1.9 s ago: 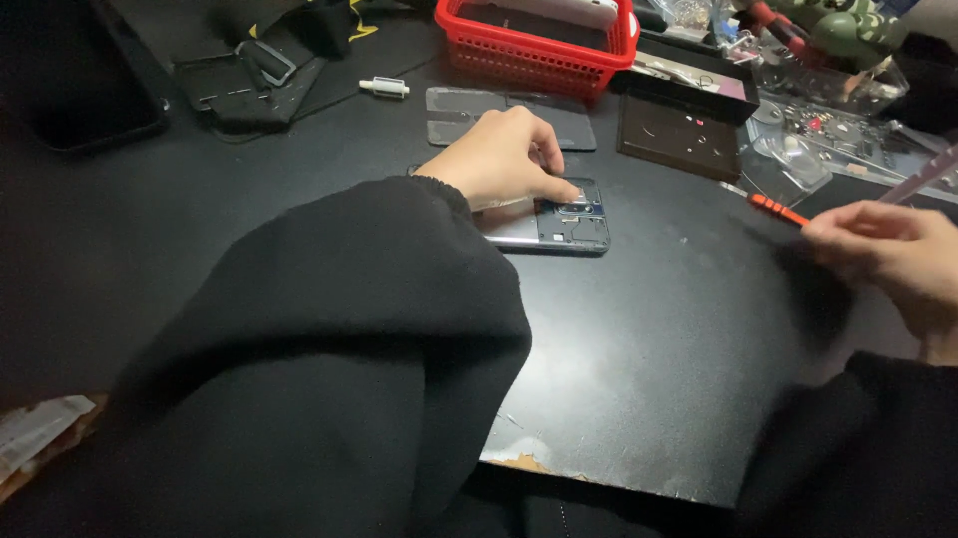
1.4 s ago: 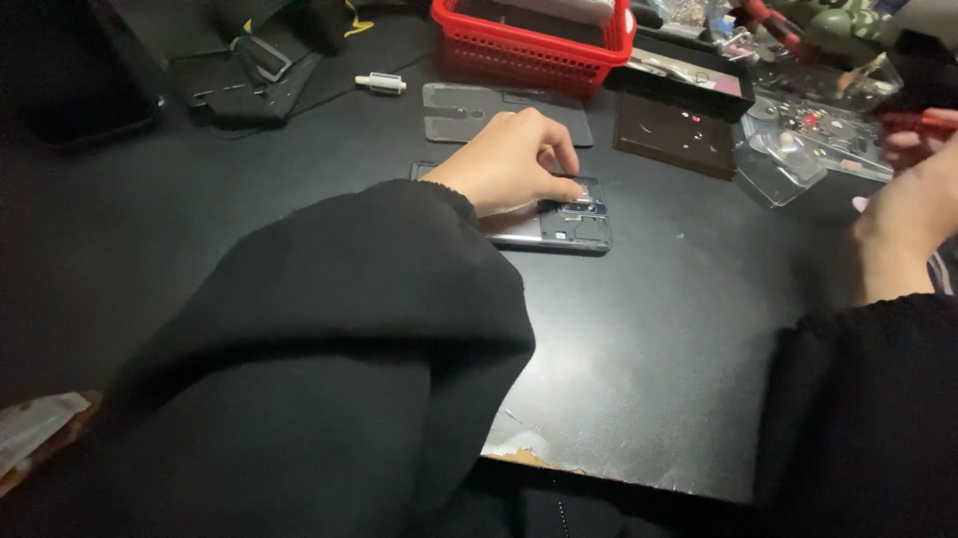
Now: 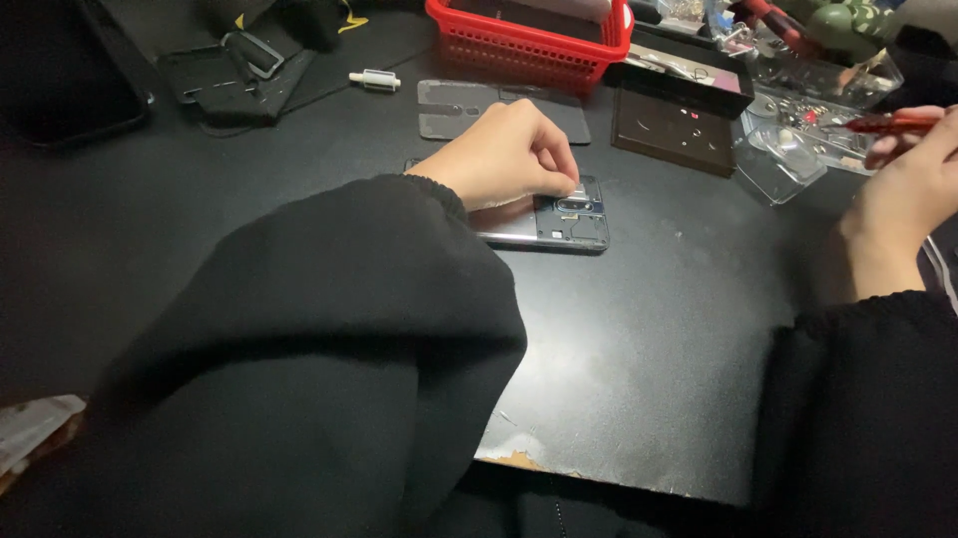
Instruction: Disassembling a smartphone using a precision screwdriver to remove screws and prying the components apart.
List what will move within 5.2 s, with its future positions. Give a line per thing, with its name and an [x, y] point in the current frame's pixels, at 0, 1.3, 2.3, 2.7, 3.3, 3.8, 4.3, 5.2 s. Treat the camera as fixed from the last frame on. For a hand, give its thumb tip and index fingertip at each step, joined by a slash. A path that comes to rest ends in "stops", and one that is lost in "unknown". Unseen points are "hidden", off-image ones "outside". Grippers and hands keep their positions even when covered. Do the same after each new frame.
red precision screwdriver: [903, 124] [714, 112] [656, 148] [637, 164] [636, 165] [641, 157] [643, 150] [607, 137]
left hand: [576, 189]/[575, 192] [616, 117]/[620, 116] [562, 102]/[563, 97] [554, 102]/[562, 96] [554, 103]/[561, 96] [552, 102]/[560, 97] [555, 106]/[561, 99] [556, 110]/[563, 100]
right hand: [956, 114]/[903, 119] [754, 85]/[728, 101] [675, 124]/[685, 129] [653, 137]/[666, 130] [651, 142]/[662, 122] [652, 133]/[664, 108] [649, 125]/[671, 99] [595, 146]/[644, 80]

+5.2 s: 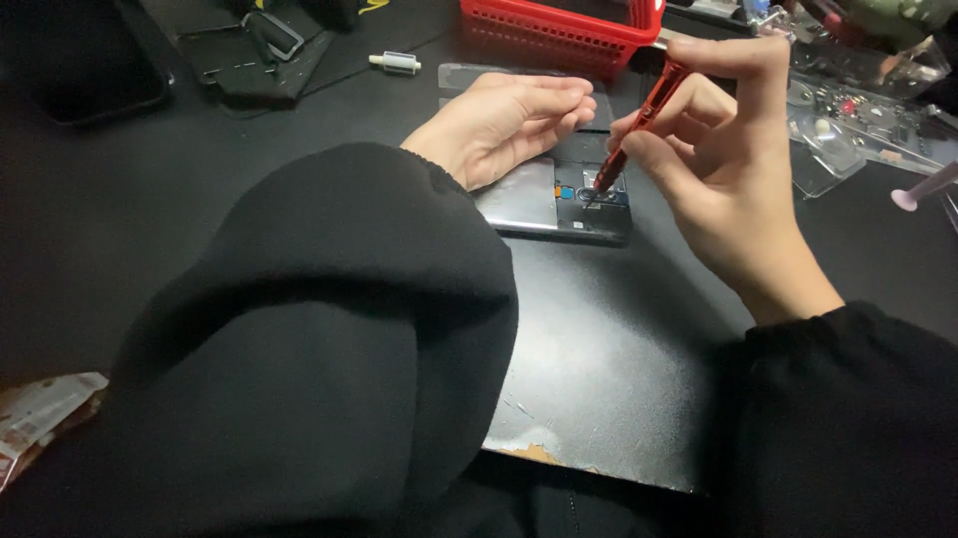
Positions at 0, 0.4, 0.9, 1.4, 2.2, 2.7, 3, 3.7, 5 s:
red precision screwdriver: [639, 126] [633, 117] [647, 126] [662, 116] [634, 126] [626, 130] [625, 131] [629, 147] [642, 139]
right hand: [626, 135]/[684, 65] [615, 135]/[666, 57] [608, 131]/[696, 59] [624, 112]/[717, 52] [604, 132]/[690, 60] [594, 141]/[679, 70] [593, 140]/[677, 68] [622, 137]/[675, 93] [638, 131]/[694, 84]

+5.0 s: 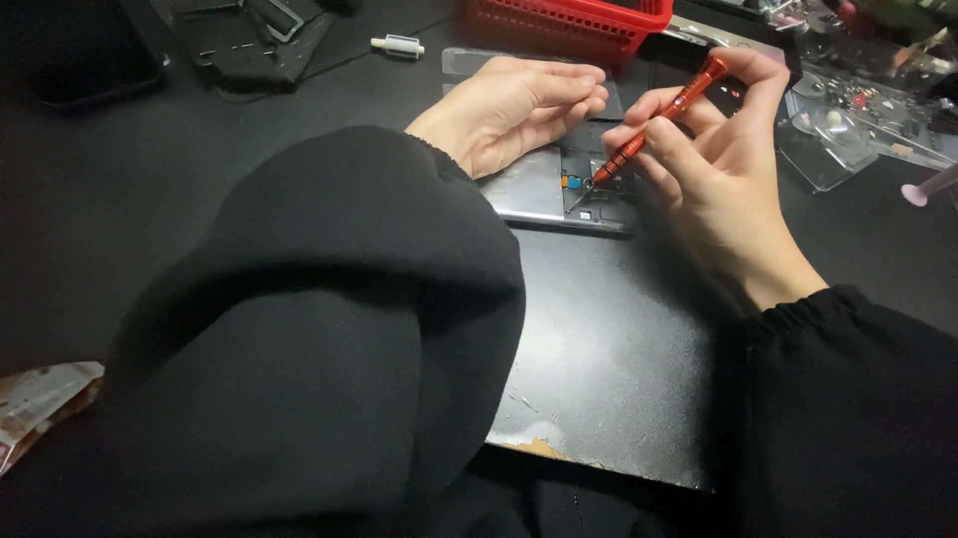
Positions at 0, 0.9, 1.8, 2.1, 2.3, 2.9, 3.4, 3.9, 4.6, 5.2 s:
red precision screwdriver: [653, 127] [631, 118] [634, 120] [627, 114] [631, 119] [627, 122] stops
right hand: [649, 119]/[709, 70] [631, 130]/[680, 54] [598, 133]/[690, 50] [623, 128]/[671, 43] [617, 130]/[683, 51] [619, 141]/[681, 59] [595, 149]/[677, 67] [620, 139]/[678, 64] [605, 147]/[670, 64] [600, 144]/[674, 60]

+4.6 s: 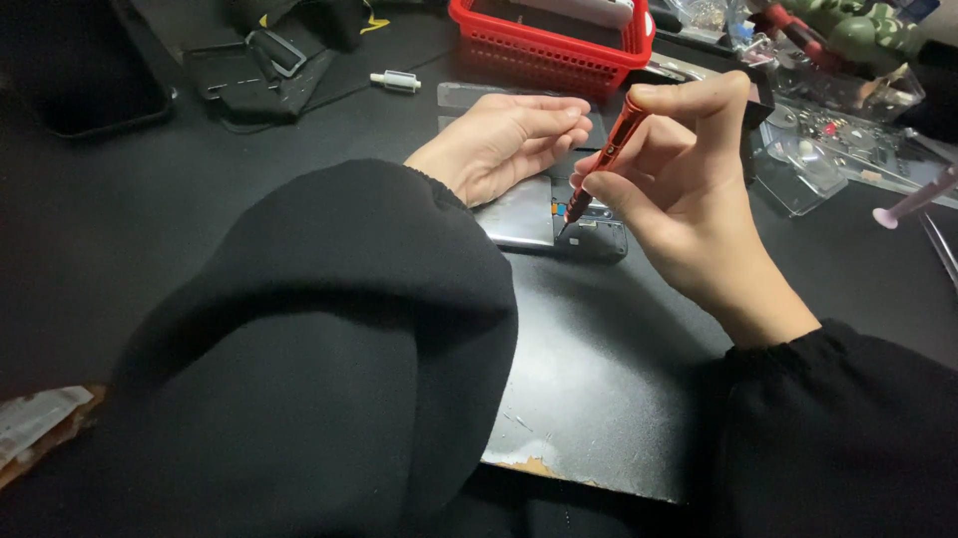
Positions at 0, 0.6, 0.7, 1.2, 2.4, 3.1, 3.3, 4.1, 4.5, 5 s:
red precision screwdriver: [603, 160] [605, 159] [609, 154] [608, 156] [607, 163] [715, 104] [708, 108] [685, 117] [689, 113] [700, 104]
left hand: [578, 120]/[587, 109] [583, 116]/[588, 106] [584, 112]/[589, 103] [586, 106]/[590, 101] [572, 93]/[584, 86] [579, 128]/[595, 102] [583, 127]/[591, 102] [587, 126]/[584, 101] [591, 127]/[588, 100] [597, 127]/[598, 97]
right hand: [589, 181]/[646, 107] [584, 178]/[649, 104] [590, 173]/[653, 99] [593, 175]/[649, 96] [587, 178]/[653, 104] [709, 97]/[805, 92] [702, 102]/[798, 98] [668, 113]/[764, 109] [669, 111]/[766, 101] [688, 98]/[781, 87]

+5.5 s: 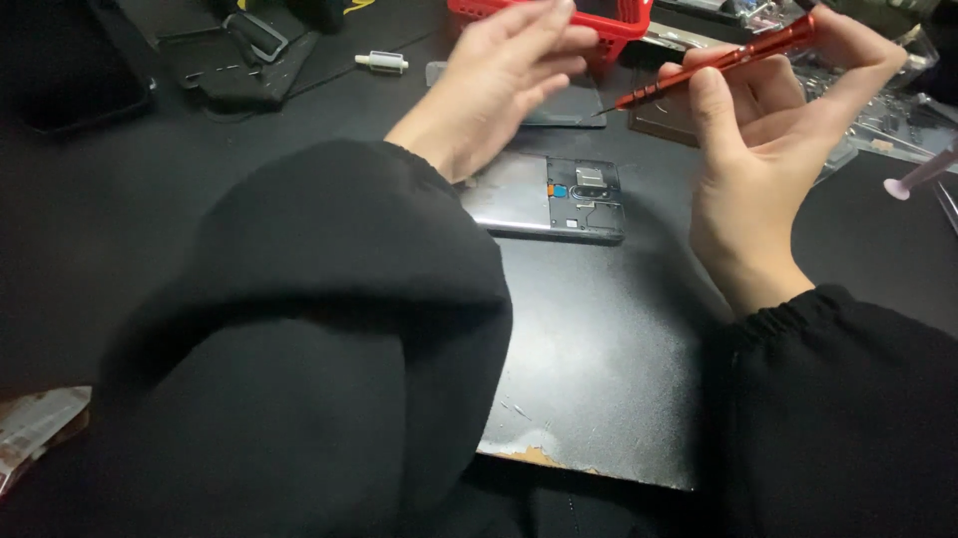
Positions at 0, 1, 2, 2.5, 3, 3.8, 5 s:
red precision screwdriver: [708, 64] [635, 91] [611, 84] [598, 75] [597, 73] [600, 77] [612, 85]
left hand: [567, 9]/[586, 18] [515, 103]/[522, 103] [514, 108]/[521, 112] [518, 109]/[524, 111] [523, 114]/[522, 111] [517, 106]/[511, 123] [480, 40]/[484, 43]
right hand: [700, 63]/[801, 35] [630, 92]/[697, 54] [607, 86]/[664, 27] [581, 71]/[635, 16] [595, 75]/[623, 16] [596, 75]/[638, 24] [596, 89]/[660, 27]

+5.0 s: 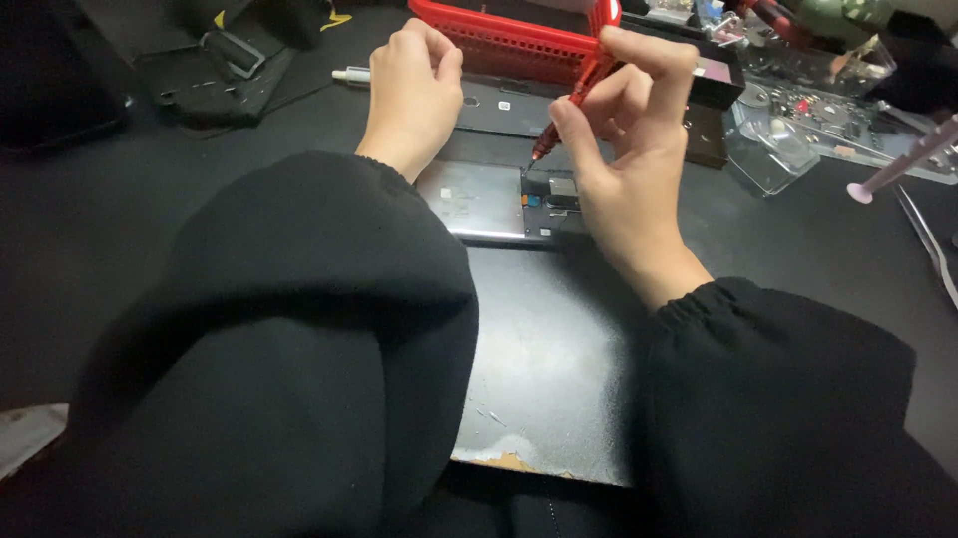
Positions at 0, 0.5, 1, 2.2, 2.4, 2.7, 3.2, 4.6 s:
red precision screwdriver: [576, 97] [522, 162] [572, 100] stops
left hand: [455, 53]/[460, 56] [437, 35]/[451, 31] [485, 102]/[479, 99] [476, 96]/[466, 86] [469, 101]/[471, 87] [471, 102]/[469, 86] [481, 98]/[474, 98] [473, 119]/[475, 95]
right hand: [562, 101]/[617, 43] [536, 158]/[538, 135] [577, 97]/[613, 55] [576, 100]/[612, 47] [574, 100]/[607, 50] [573, 99]/[608, 47] [576, 97]/[613, 46] [555, 95]/[609, 48]

